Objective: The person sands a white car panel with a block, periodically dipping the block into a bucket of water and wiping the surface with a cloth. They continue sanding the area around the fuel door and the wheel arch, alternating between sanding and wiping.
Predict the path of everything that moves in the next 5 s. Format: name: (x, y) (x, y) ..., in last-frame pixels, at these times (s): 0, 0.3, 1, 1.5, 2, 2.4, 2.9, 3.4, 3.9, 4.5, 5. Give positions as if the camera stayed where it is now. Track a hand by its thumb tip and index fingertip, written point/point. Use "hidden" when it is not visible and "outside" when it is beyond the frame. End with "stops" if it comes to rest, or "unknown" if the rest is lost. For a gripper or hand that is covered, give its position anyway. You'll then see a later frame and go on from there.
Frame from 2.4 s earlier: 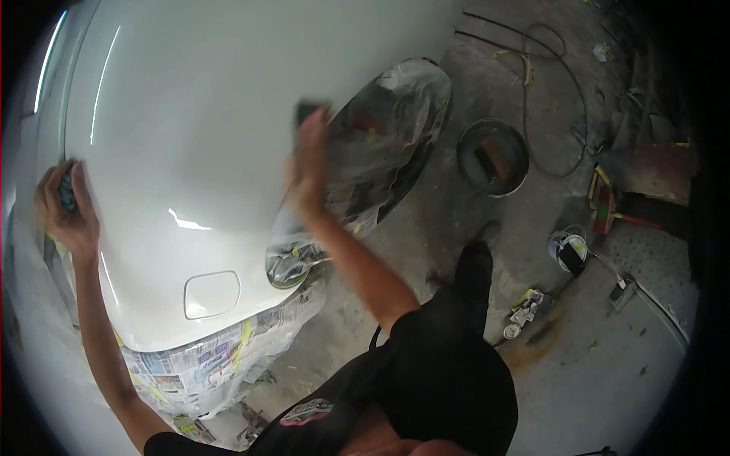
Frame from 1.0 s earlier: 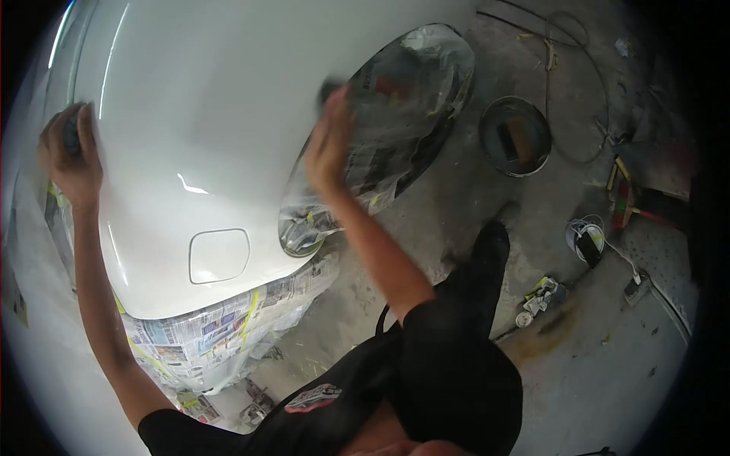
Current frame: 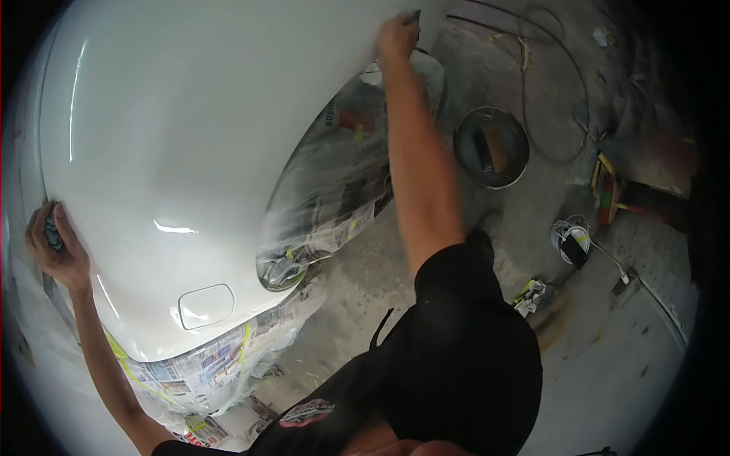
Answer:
dark sanding block with sandpaper: (409, 23) (253, 119) (196, 67) (232, 26) (122, 151) (137, 57) (92, 205) (35, 130) (36, 96) (119, 232) (197, 189)
blue cloth: (52, 231) (55, 230) (54, 227) (53, 230) (50, 237) (48, 234) (49, 240) (41, 249) (44, 249) (46, 250) (46, 237)
left hand: (55, 209)/(48, 202) (56, 208)/(47, 204) (56, 207)/(47, 206) (55, 210)/(46, 208) (52, 215)/(42, 216) (50, 214)/(42, 218) (46, 217)/(43, 224) (32, 228)/(30, 229) (32, 229)/(31, 229) (38, 220)/(36, 223) (38, 218)/(35, 216)
right hand: (395, 14)/(403, 19) (235, 163)/(255, 112) (168, 133)/(191, 71) (209, 83)/(233, 35) (138, 170)/(120, 136) (148, 103)/(152, 59) (103, 203)/(73, 173) (65, 152)/(31, 139) (59, 118)/(31, 111) (122, 220)/(85, 196) (190, 213)/(189, 169)

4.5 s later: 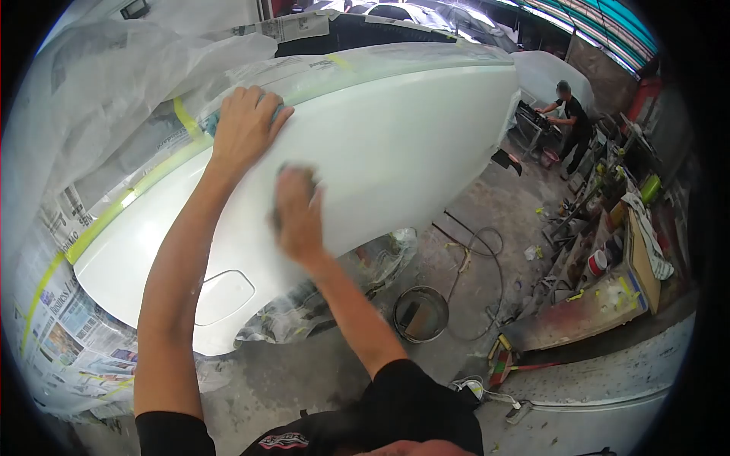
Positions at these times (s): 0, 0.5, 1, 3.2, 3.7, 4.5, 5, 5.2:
dark sanding block with sandpaper: (292, 192) (333, 222) (351, 241) (279, 209) (352, 162) (432, 239) (446, 391) (432, 361)
blue cloth: (242, 116) (269, 119) (271, 119) hidden (270, 118) (276, 124) (293, 276) (269, 341)
left hand: (289, 111)/(276, 104) (292, 111)/(284, 103) (292, 114)/(286, 105) (289, 116)/(274, 108) (290, 112)/(284, 104) (288, 116)/(285, 106) (300, 275)/(293, 263) (277, 336)/(271, 330)
right hand: (297, 189)/(319, 157) (311, 228)/(342, 210) (328, 244)/(357, 236) (266, 226)/(264, 204) (335, 172)/(361, 144) (441, 233)/(431, 237) (451, 378)/(446, 378) (438, 349)/(434, 351)

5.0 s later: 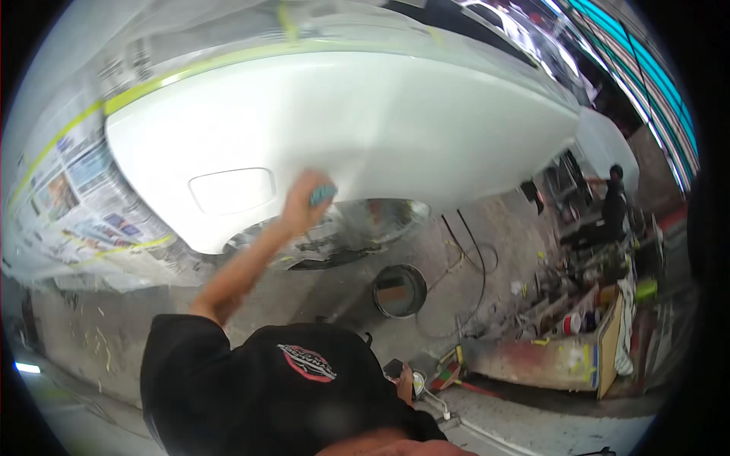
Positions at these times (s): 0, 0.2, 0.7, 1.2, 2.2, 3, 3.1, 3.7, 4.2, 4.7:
dark sanding block with sandpaper: (395, 369) (397, 333) (192, 93) (193, 102) (221, 97) (171, 103) (127, 126) (119, 126) (143, 121) (181, 100)
blue cloth: (321, 195) (268, 249) (207, 85) (158, 164) (168, 171) (172, 171) (169, 180) (174, 176) stops
left hand: (327, 197)/(326, 184) (277, 247)/(273, 240) (214, 90)/(199, 72) (171, 158)/(155, 151) (179, 166)/(161, 161) (188, 165)/(167, 163) stops
right hand: (404, 359)/(400, 358) (407, 324)/(402, 325) (224, 99)/(224, 81) (188, 110)/(189, 94) (228, 99)/(231, 79) (153, 121)/(151, 104) (120, 138)/(117, 123) (122, 140)/(118, 128) (140, 128)/(142, 111) (175, 110)/(179, 92)

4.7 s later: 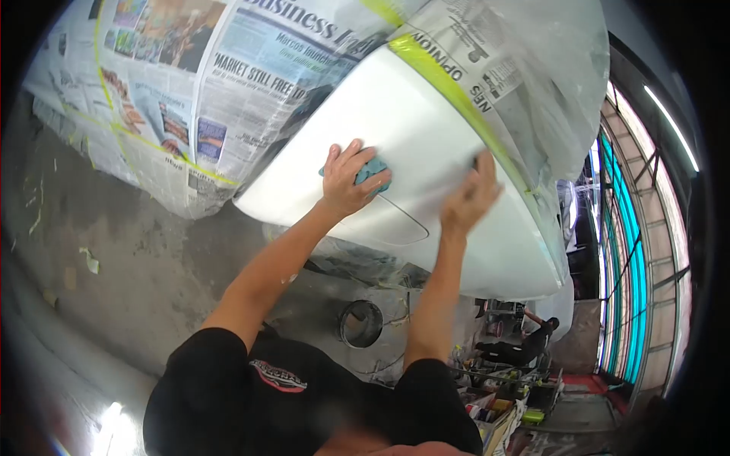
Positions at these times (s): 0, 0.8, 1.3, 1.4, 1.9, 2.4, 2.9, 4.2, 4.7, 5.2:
dark sanding block with sandpaper: (479, 166) (454, 153) (472, 315) (405, 349) (306, 417) (428, 345) (425, 337) hidden (391, 353) (442, 348)
blue cloth: (367, 172) (366, 173) (380, 179) (382, 186) (397, 312) (421, 337) (422, 338) hidden (419, 323) (548, 257)
left hand: (379, 179)/(388, 175) (378, 173)/(382, 169) (384, 179)/(391, 171) (387, 185)/(392, 172) (403, 318)/(400, 311) (426, 347)/(421, 339) (419, 344)/(429, 337) (331, 323)/(329, 319) (427, 310)/(420, 318) (543, 269)/(548, 263)
right hand: (469, 167)/(476, 150) (435, 156)/(459, 139) (475, 319)/(466, 319) (406, 350)/(399, 352) (301, 410)/(300, 410) (434, 347)/(430, 342) (432, 336)/(422, 329) (334, 321)/(330, 324) (400, 354)/(396, 348) (449, 348)/(444, 342)

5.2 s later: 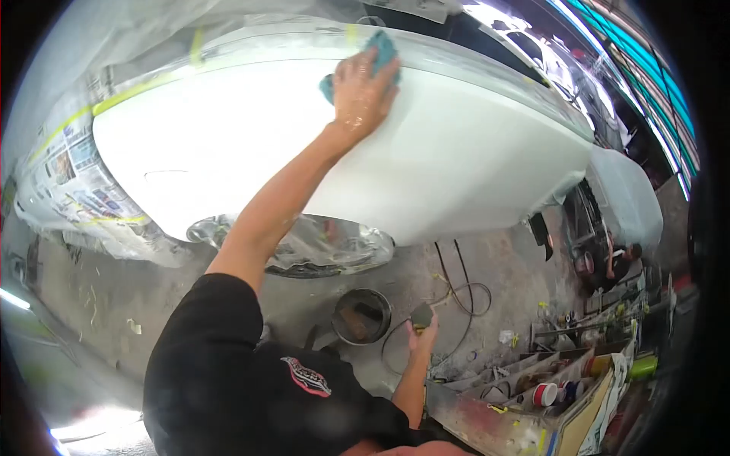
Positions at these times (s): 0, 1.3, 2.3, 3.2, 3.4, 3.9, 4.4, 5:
dark sanding block with sandpaper: (422, 316) (196, 91) (227, 85) (157, 123) (134, 128) (224, 99) (307, 91) (272, 93)
blue cloth: (365, 64) (111, 135) (114, 137) (85, 122) (134, 104) (119, 122) (124, 119) (126, 117)
left hand: (390, 86)/(389, 71) (120, 141)/(107, 136) (123, 145)/(108, 138) (91, 126)/(86, 116) (132, 101)/(129, 95) (115, 130)/(115, 122) (117, 125)/(119, 119) (118, 124)/(119, 118)
right hand: (431, 313)/(427, 306) (182, 107)/(185, 86) (215, 96)/(214, 76) (143, 119)/(151, 103) (129, 139)/(137, 116) (199, 102)/(220, 84) (272, 84)/(305, 74) (241, 100)/(267, 84)

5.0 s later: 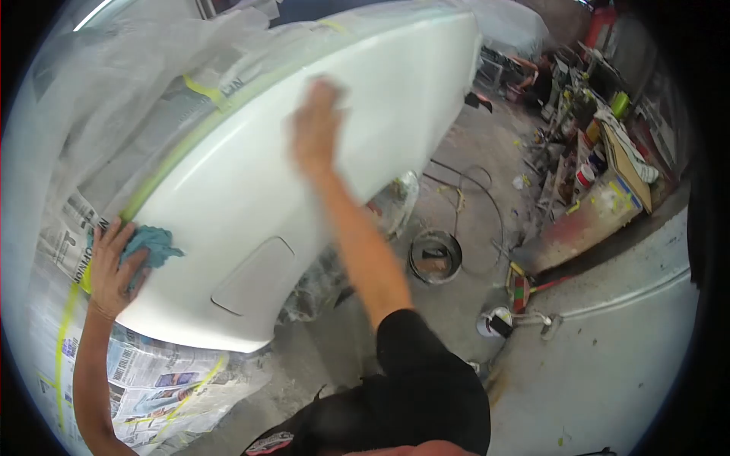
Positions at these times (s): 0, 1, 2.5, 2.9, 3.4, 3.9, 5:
dark sanding block with sandpaper: (324, 96) (329, 90) (291, 188) (290, 158) (240, 225) (249, 225) (312, 132)
right hand: (286, 124)/(311, 92) (284, 115)/(306, 86) (277, 210)/(289, 181) (262, 191)/(282, 159) (242, 248)/(242, 220) (257, 229)/(256, 203) (277, 164)/(293, 136)

